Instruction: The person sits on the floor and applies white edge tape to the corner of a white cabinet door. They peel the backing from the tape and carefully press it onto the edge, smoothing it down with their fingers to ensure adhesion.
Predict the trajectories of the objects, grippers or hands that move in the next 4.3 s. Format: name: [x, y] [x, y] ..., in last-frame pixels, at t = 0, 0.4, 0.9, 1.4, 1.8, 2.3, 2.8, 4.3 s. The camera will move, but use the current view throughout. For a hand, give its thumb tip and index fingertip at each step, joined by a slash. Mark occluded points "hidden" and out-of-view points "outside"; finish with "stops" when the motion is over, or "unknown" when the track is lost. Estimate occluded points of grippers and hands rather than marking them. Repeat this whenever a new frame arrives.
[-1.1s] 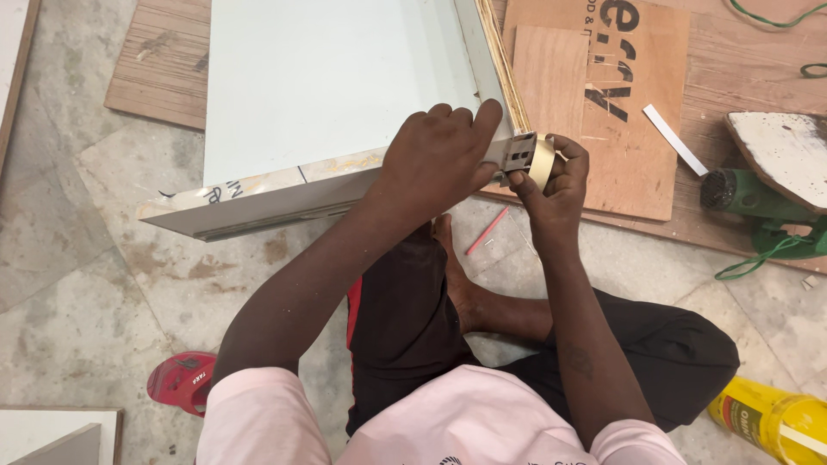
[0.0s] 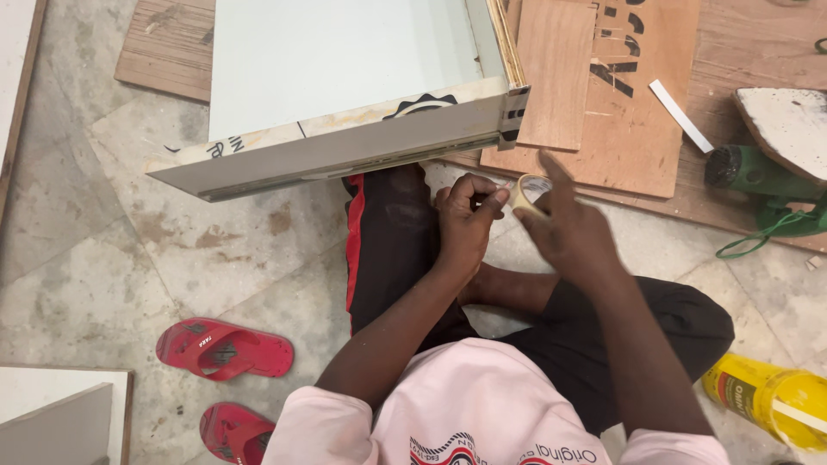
roll of masking tape: [531, 196] [559, 168] [553, 157] [555, 148] [556, 147] [554, 145] [566, 135] hidden
left hand: [505, 193]/[498, 196] [485, 169]/[481, 165] [483, 160]/[477, 157] [483, 154]/[469, 149] [485, 151]/[469, 140] [487, 148]/[474, 138] [492, 147]/[482, 136] [503, 170]/[499, 156]
right hand: [516, 218]/[537, 164] [518, 183]/[524, 162] [512, 167]/[519, 162] [513, 155]/[524, 156] [510, 159]/[524, 160] [510, 156]/[522, 158] [518, 155]/[528, 146] [528, 133]/[525, 120]

